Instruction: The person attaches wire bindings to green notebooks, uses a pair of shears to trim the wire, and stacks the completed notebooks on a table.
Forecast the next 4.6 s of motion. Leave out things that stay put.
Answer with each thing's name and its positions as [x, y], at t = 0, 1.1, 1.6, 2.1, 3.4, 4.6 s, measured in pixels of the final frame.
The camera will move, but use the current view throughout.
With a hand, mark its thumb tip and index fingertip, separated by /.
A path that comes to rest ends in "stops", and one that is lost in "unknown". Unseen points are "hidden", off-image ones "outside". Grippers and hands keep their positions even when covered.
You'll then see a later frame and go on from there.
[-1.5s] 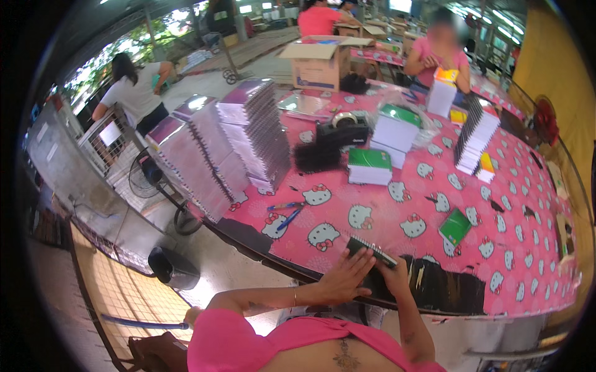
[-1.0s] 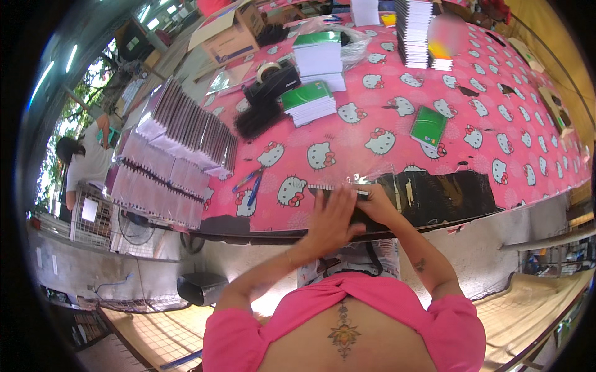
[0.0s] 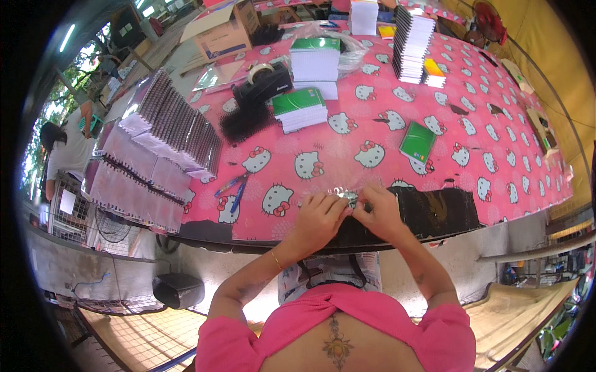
blue-handled wire shears: [235, 188] [331, 200] [333, 198] [315, 187] [279, 188] [279, 188]
green notebook: [348, 205] [366, 194] [367, 194] [375, 185] [419, 142] [419, 142]
green notebook: [298, 101] [298, 101] [298, 101] [298, 101] [353, 167] [352, 193]
left hand: [348, 212]/[346, 201] [332, 184]/[337, 198] [333, 185]/[336, 197] [312, 199]/[315, 185] [339, 174]/[346, 164] [316, 190]/[317, 179]
right hand: [356, 207]/[358, 201] [371, 221]/[367, 204] [370, 221]/[366, 204] [387, 209]/[381, 189] [382, 184]/[393, 161] [362, 199]/[359, 189]

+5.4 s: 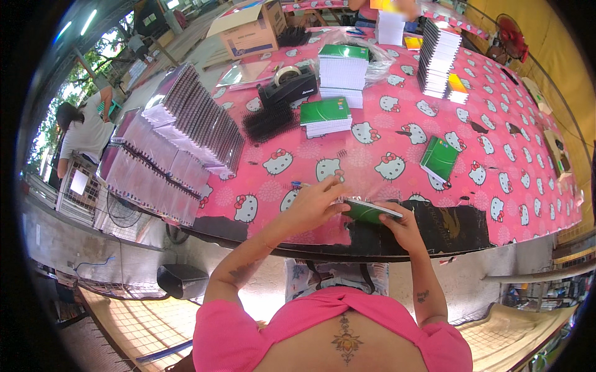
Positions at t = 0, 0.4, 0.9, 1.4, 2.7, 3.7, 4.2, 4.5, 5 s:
green notebook: [371, 212] [373, 213] [372, 215] [366, 222] [376, 217] [371, 216] [378, 219] [386, 219] [385, 218]
black spiral wire binding: [343, 198] [350, 190] [357, 201] [357, 210] [368, 209] [367, 207] [382, 216] [387, 214] [388, 213]
left hand: [344, 204]/[346, 193] [360, 227]/[352, 194] [360, 207]/[355, 180] [353, 221]/[351, 209] [371, 222]/[370, 194] [376, 257]/[376, 222] [382, 222]/[384, 207] [379, 217]/[383, 205] [382, 217]/[386, 205]
right hand: [380, 216]/[376, 206] [380, 216]/[377, 205] [375, 221]/[371, 208] [378, 224]/[373, 214] [375, 224]/[371, 211] [375, 219]/[373, 203] [372, 223]/[370, 211] [379, 221]/[378, 208] [396, 215]/[396, 214]

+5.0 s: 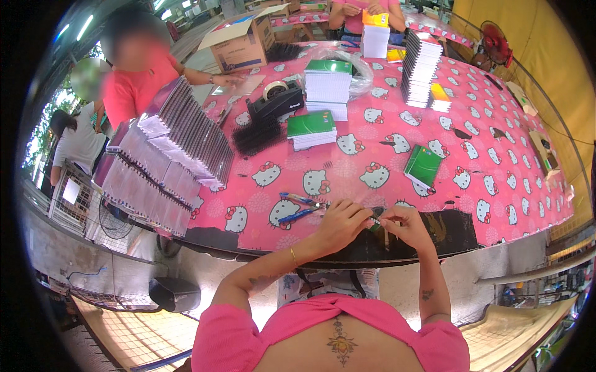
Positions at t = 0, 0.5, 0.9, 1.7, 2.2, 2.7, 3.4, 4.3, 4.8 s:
blue-handled wire shears: [303, 207] [303, 207] [303, 207] [305, 209] [331, 230] [335, 224] [314, 212] [284, 207] [284, 207]
green notebook: [371, 224] [368, 219] [371, 217] [372, 214] [368, 222] [370, 223] [388, 204] [423, 165] [423, 165]
green notebook: [310, 125] [310, 125] [310, 125] [310, 125] [310, 125] [310, 125] [310, 125] [382, 214] [369, 212]
black spiral wire binding: [374, 219] [371, 212] [373, 210] [357, 214] [351, 222] [355, 226] hidden hidden hidden
left hand: [368, 224]/[372, 212] [360, 216]/[367, 206] [360, 217]/[366, 202] [300, 203]/[310, 206] [334, 212]/[338, 225] [336, 211]/[339, 225] [308, 224]/[311, 206] [359, 200]/[363, 188] [278, 149]/[276, 143]
right hand: [382, 222]/[382, 221] [379, 218]/[381, 212] [379, 220]/[383, 209] [376, 246]/[374, 239] [366, 257]/[364, 249] [366, 258]/[364, 250] [404, 226]/[405, 214] [379, 219]/[387, 203] [379, 217]/[381, 210]

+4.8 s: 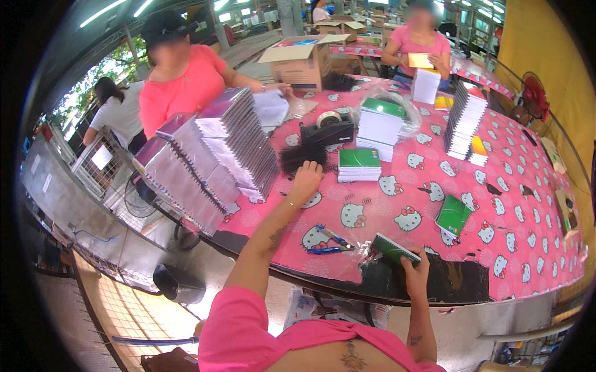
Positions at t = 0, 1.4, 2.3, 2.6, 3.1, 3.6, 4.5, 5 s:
green notebook: [395, 252] [390, 251] [389, 262] [387, 260] [388, 265] [387, 265] [389, 262] [394, 264]
black spiral wire binding: hidden [363, 230] [370, 250] [373, 244] [372, 250] [373, 253] [380, 244] [387, 251]
left hand: [319, 176]/[318, 171] [363, 236]/[368, 228] [372, 257]/[373, 249] [371, 249]/[377, 241] [370, 249]/[371, 248] [371, 261]/[374, 249] [378, 260]/[380, 234] [384, 277]/[385, 240]
right hand: [403, 258]/[406, 252] [397, 260]/[397, 251] [399, 270]/[398, 260] [397, 269]/[397, 260] [395, 271]/[393, 263] [395, 272]/[393, 263] [396, 267]/[398, 256] [396, 265]/[397, 255]

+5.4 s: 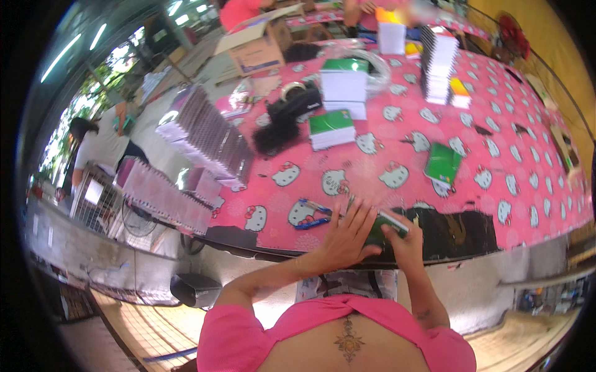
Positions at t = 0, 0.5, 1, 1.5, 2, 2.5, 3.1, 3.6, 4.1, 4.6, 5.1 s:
blue-handled wire shears: [315, 215] [315, 215] [315, 215] [315, 215] [315, 215] [315, 215] [360, 222] [360, 218] [354, 218] [347, 200] [335, 207]
green notebook: [386, 228] [384, 224] [392, 228] [394, 230] [396, 232] [392, 225] [398, 216] [398, 215] [398, 216] [431, 182] [451, 155]
black spiral wire binding: [376, 211] [372, 212] [389, 226] [390, 230] [393, 230] [390, 224] [382, 220] [382, 221] [383, 225] [424, 184] [457, 160]
left hand: [380, 245]/[370, 204] [380, 252]/[378, 219] [390, 248]/[388, 210] [387, 243]/[389, 220] [388, 234]/[390, 224] [369, 227]/[373, 204] [364, 205]/[365, 215] [366, 203]/[366, 214] [364, 208]/[361, 215] [346, 207]/[348, 190] [343, 145]/[345, 132]
right hand: [383, 229]/[383, 215] [381, 233]/[379, 219] [383, 237]/[379, 220] [379, 237]/[378, 223] [404, 232]/[402, 229] [399, 239]/[397, 221] [395, 247]/[392, 226] [394, 247]/[391, 227] [394, 247]/[391, 226] [429, 211]/[429, 188] [465, 159]/[466, 153]

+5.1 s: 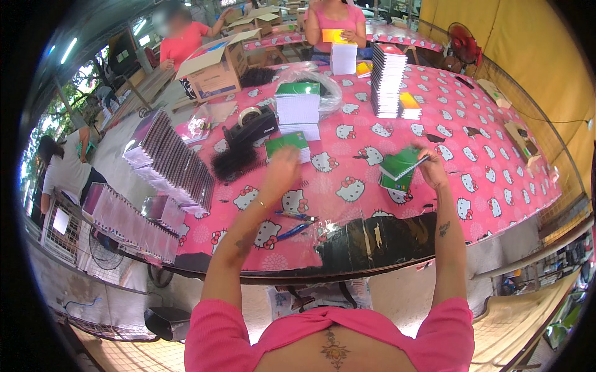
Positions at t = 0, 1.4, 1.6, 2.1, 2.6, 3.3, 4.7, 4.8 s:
blue-handled wire shears: [297, 224] [297, 224] [297, 224] [297, 224] [240, 210] [234, 216] stops
green notebook: [286, 143] [323, 183] [351, 217] [356, 227] [353, 229] [340, 225] [333, 236] [334, 236]
black spiral wire binding: hidden hidden hidden hidden hidden [306, 217] [329, 223] [325, 220]
left hand: [299, 165]/[300, 153] [306, 187]/[310, 178] [315, 196]/[318, 187] [256, 172]/[253, 165] [255, 218]/[240, 207] [300, 221]/[301, 215] [331, 233]/[315, 197] [329, 224]/[309, 188]
right hand: [418, 166]/[418, 161] [338, 195]/[346, 171] [357, 222]/[363, 205] [362, 230]/[361, 223] [359, 232]/[357, 224] [345, 230]/[342, 219] [337, 232]/[335, 224] [335, 234]/[333, 224]

